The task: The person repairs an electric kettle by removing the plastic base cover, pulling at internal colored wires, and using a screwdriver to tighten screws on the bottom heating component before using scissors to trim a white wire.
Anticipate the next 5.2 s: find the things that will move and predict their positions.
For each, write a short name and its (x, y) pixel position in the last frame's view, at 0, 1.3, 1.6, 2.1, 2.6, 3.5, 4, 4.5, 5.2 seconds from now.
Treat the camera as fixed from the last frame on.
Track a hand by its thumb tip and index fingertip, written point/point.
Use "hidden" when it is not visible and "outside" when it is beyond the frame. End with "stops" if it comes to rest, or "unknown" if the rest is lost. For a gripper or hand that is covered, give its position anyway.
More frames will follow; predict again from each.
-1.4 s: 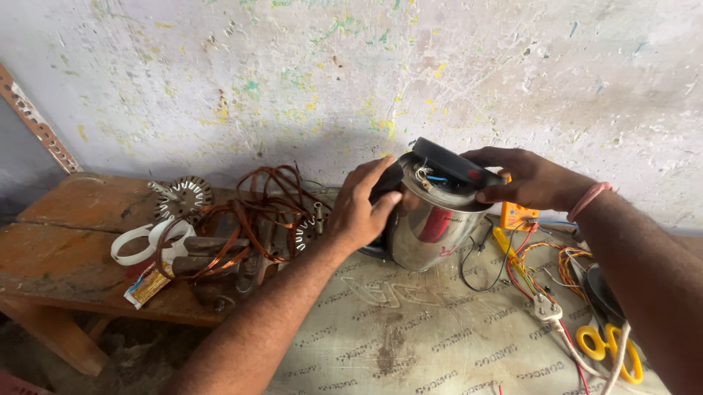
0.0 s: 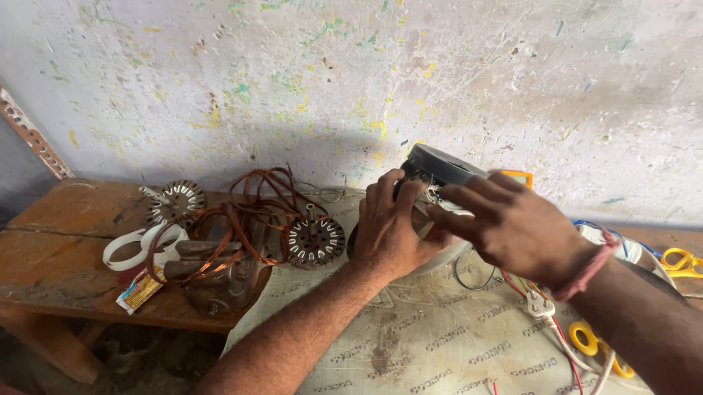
steel electric kettle: (428, 236) (434, 233) (436, 233) (432, 236) (434, 241) (440, 237) (443, 237) stops
black plastic kettle base cover: (448, 166) (455, 170) (452, 169) (449, 169) (448, 168) (454, 170) (457, 173) (470, 159) (478, 166)
left hand: (451, 235)/(420, 184) (453, 241)/(431, 177) (452, 239)/(437, 185) (449, 242)/(430, 183) (460, 226)/(431, 197) (448, 204)/(445, 201) (452, 210)/(448, 204) (454, 211)/(452, 191) (453, 214)/(450, 197)
right hand: (469, 225)/(427, 206) (457, 211)/(467, 203) (461, 204)/(468, 202) (458, 210)/(463, 205) (465, 200)/(465, 192) (479, 203)/(480, 198) (492, 219)/(473, 165) (495, 213)/(474, 159) (495, 226)/(485, 163)

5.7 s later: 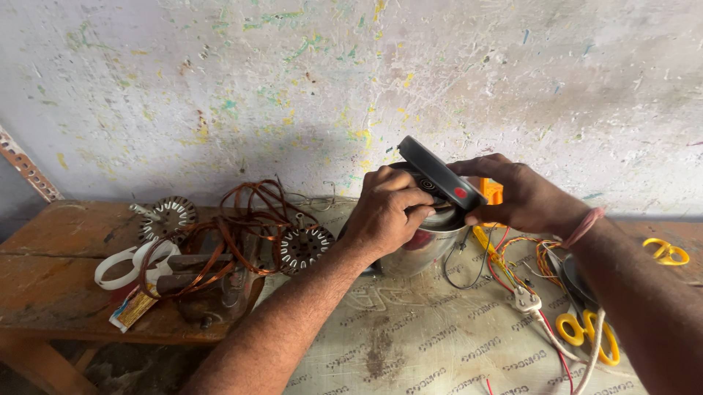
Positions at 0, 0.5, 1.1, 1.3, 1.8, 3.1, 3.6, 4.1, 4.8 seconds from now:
steel electric kettle: (423, 236) (421, 237) (420, 235) (420, 237) (418, 237) (413, 235) (407, 238) stops
black plastic kettle base cover: (442, 173) (440, 177) (439, 166) (440, 175) (439, 176) (425, 185) stops
left hand: (429, 213)/(427, 205) (431, 212)/(428, 204) (431, 209)/(426, 202) (430, 210)/(427, 201) (429, 210)/(429, 200) (383, 202)/(365, 170) (374, 214)/(361, 168) (375, 213)/(368, 175) (374, 214)/(368, 176)
right hand: (464, 224)/(445, 169) (466, 225)/(447, 174) (467, 215)/(450, 166) (468, 221)/(449, 171) (463, 223)/(445, 174) (460, 235)/(424, 184) (456, 235)/(419, 185) (452, 237)/(413, 186) (453, 233)/(410, 186)

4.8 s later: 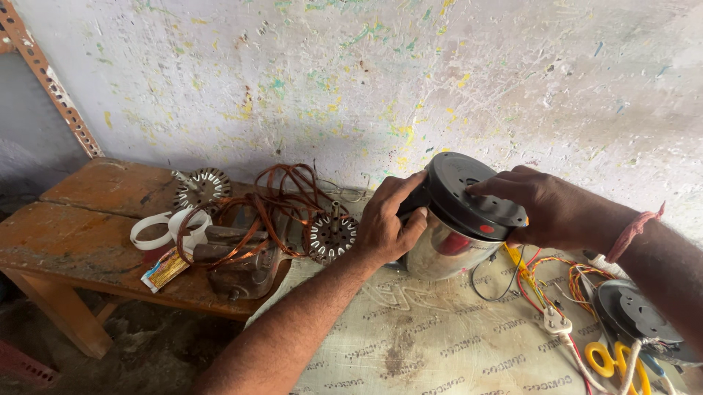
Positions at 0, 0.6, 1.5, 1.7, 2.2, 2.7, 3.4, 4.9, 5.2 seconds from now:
left hand: (420, 212)/(419, 174) (424, 211)/(420, 176) (425, 211)/(420, 180) (428, 214)/(423, 181) (440, 231)/(435, 183) (435, 234)/(436, 183) (431, 241)/(440, 175) (430, 169)/(415, 169) (428, 180)/(412, 178)
right hand: (501, 243)/(463, 189) (501, 247)/(459, 189) (479, 252)/(464, 193) (440, 232)/(457, 194) (458, 216)/(463, 181) (461, 223)/(459, 185) (461, 244)/(467, 186) (498, 194)/(485, 166) (496, 191)/(483, 165)

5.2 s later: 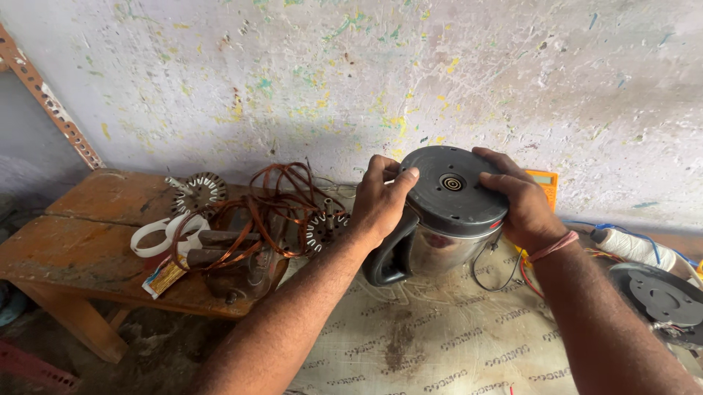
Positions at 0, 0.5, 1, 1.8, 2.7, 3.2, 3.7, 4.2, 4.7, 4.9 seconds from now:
steel electric kettle: (439, 244) (439, 243) (443, 251) (442, 216) (435, 213) (437, 210) stops
black plastic kettle base cover: (454, 187) (453, 188) (461, 200) (463, 249) (463, 246) stops
left hand: (413, 172)/(400, 171) (411, 173)/(399, 170) (424, 188)/(422, 195) (445, 260)/(428, 186) stops
right hand: (485, 178)/(471, 152) (485, 180)/(473, 153) (492, 188)/(472, 192) (485, 250)/(485, 219) (524, 281)/(524, 280) (488, 253)/(488, 248) (476, 240)/(487, 242) stops

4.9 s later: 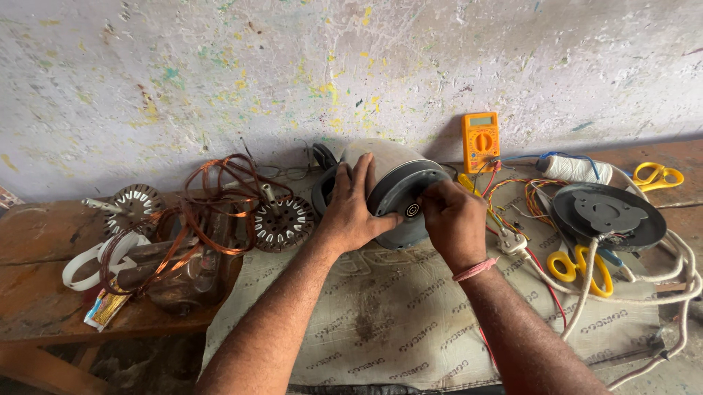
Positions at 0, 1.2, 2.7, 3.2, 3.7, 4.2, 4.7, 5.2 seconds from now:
steel electric kettle: (381, 172) (382, 171) (367, 178) stops
yellow screwdriver: (470, 187) (470, 187) (470, 187) (470, 187) (467, 188) (559, 127) (471, 236) (464, 225)
left hand: (400, 223)/(365, 152) (399, 222)/(361, 152) (410, 195)/(411, 148) (410, 195)/(412, 149) (409, 197)/(411, 150) (411, 196)/(413, 147) (418, 197)/(408, 148) (416, 194)/(409, 148)
right hand: (424, 197)/(431, 194) (420, 215)/(418, 195) (476, 189)/(477, 182) (481, 190)/(481, 184) (477, 199)/(464, 173) (542, 127)/(565, 115) (509, 250)/(527, 247) (495, 252)/(512, 250)

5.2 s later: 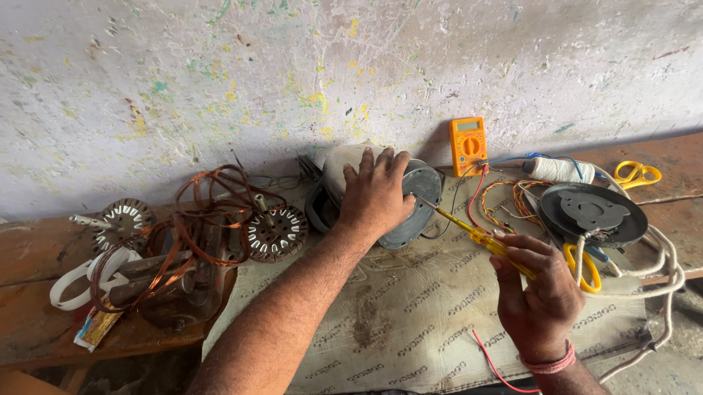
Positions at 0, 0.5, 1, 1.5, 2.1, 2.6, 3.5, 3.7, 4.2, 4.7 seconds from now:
black plastic kettle base cover: (410, 203) (410, 203) (410, 202) (408, 200) (409, 201) (410, 198) (404, 190) (406, 184) (404, 185) (402, 179)
yellow screwdriver: (483, 238) (481, 233) (487, 222) (487, 220) (493, 230) (513, 236) (471, 199) (451, 177) (463, 184) (436, 161)
left hand: (411, 200)/(402, 154) (412, 201)/(403, 154) (412, 201)/(402, 152) (411, 198)/(401, 148) (407, 199)/(403, 148) (402, 189)/(396, 145) (401, 175)/(392, 146) (401, 169)/(391, 137) stops
right hand: (493, 255)/(510, 253) (501, 248)/(517, 240) (508, 232)/(513, 222) (505, 241)/(510, 224) (502, 240)/(510, 224) (503, 243)/(508, 225) (495, 213)/(504, 205) (495, 200)/(499, 193) (486, 189)/(503, 198) (496, 183)/(498, 179)

